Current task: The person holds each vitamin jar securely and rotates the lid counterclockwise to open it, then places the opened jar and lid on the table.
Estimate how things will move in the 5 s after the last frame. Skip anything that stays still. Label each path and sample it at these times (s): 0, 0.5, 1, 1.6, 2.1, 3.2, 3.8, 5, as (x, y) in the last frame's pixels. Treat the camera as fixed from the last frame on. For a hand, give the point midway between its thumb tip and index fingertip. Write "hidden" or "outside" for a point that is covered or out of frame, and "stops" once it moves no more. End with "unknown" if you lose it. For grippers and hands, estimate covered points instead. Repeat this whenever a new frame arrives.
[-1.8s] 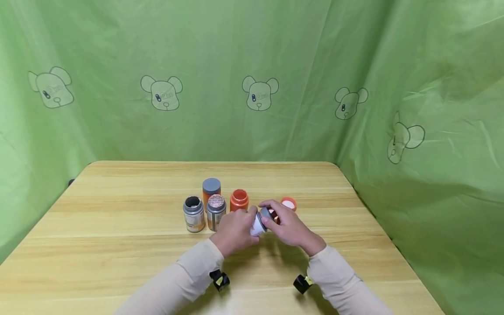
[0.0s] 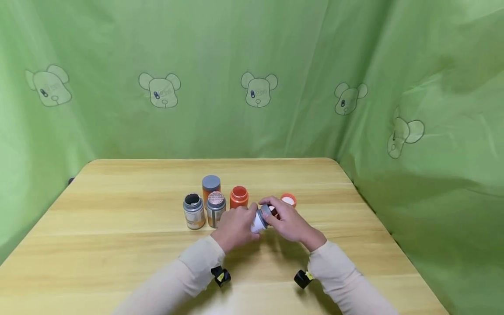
gray vitamin jar with white label: (257, 222) (256, 222) (256, 222) (256, 222) (257, 222) (249, 223) (246, 220) (239, 219)
gray lid with orange inside: (266, 214) (266, 213) (266, 214) (266, 212) (269, 211) (280, 196) (268, 194) (266, 196)
left hand: (270, 222) (270, 222) (270, 223) (270, 222) (269, 223) (261, 220) (260, 215) (247, 186)
right hand: (273, 207) (273, 207) (272, 206) (272, 206) (274, 206) (287, 196) (281, 197) (283, 196)

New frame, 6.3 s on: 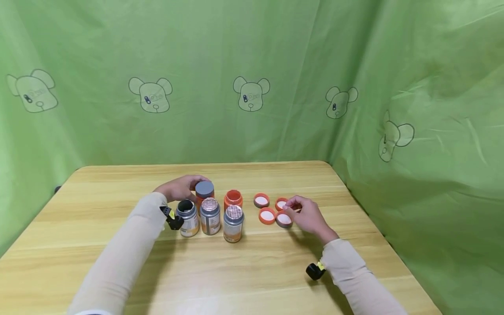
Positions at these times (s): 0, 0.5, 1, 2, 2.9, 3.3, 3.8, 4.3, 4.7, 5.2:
gray vitamin jar with white label: (233, 225) (233, 225) (233, 225) (233, 225) (233, 225) (233, 225) (233, 225) (233, 225) (231, 215) (227, 209)
orange vitamin jar with foil seal: (205, 198) (199, 191) (189, 172) (247, 218) (252, 222) (253, 222) (258, 227) (258, 233) (254, 230) (251, 227)
gray lid with orange inside: (204, 188) (196, 178) (182, 153) (261, 215) (263, 214) (264, 214) (268, 219) (268, 227) (265, 224) (260, 222)
left hand: (218, 193) (212, 182) (194, 155) (268, 218) (272, 219) (272, 219) (276, 224) (276, 232) (272, 230) (268, 227)
right hand: (296, 207) (296, 208) (293, 208) (272, 204) (269, 210) (271, 207) (275, 211) (273, 215) stops

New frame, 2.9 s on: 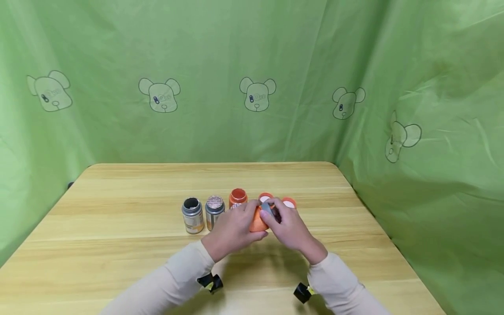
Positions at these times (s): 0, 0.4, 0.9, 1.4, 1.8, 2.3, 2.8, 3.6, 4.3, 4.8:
orange vitamin jar with foil seal: (256, 220) (257, 220) (262, 225) (262, 231) (258, 228) stops
gray lid with orange inside: (267, 212) (267, 212) (271, 217) (272, 225) (268, 222) (264, 220) stops
left hand: (276, 218) (276, 218) (280, 223) (280, 231) (276, 229) (272, 226) stops

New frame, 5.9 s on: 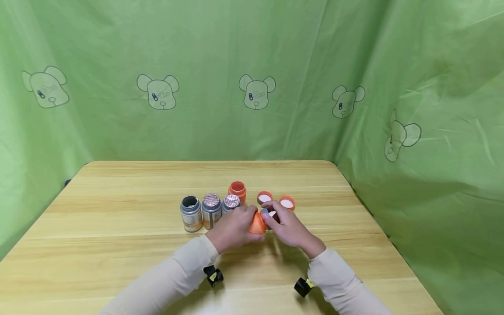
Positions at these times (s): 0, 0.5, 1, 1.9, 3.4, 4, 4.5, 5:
gray lid with orange inside: (265, 216) (266, 216) (266, 216) (267, 215) (284, 211) (297, 209) (304, 211) (305, 213)
right hand: (273, 209) (273, 210) (272, 209) (274, 210) (288, 208) (308, 210) (316, 213) (318, 216)

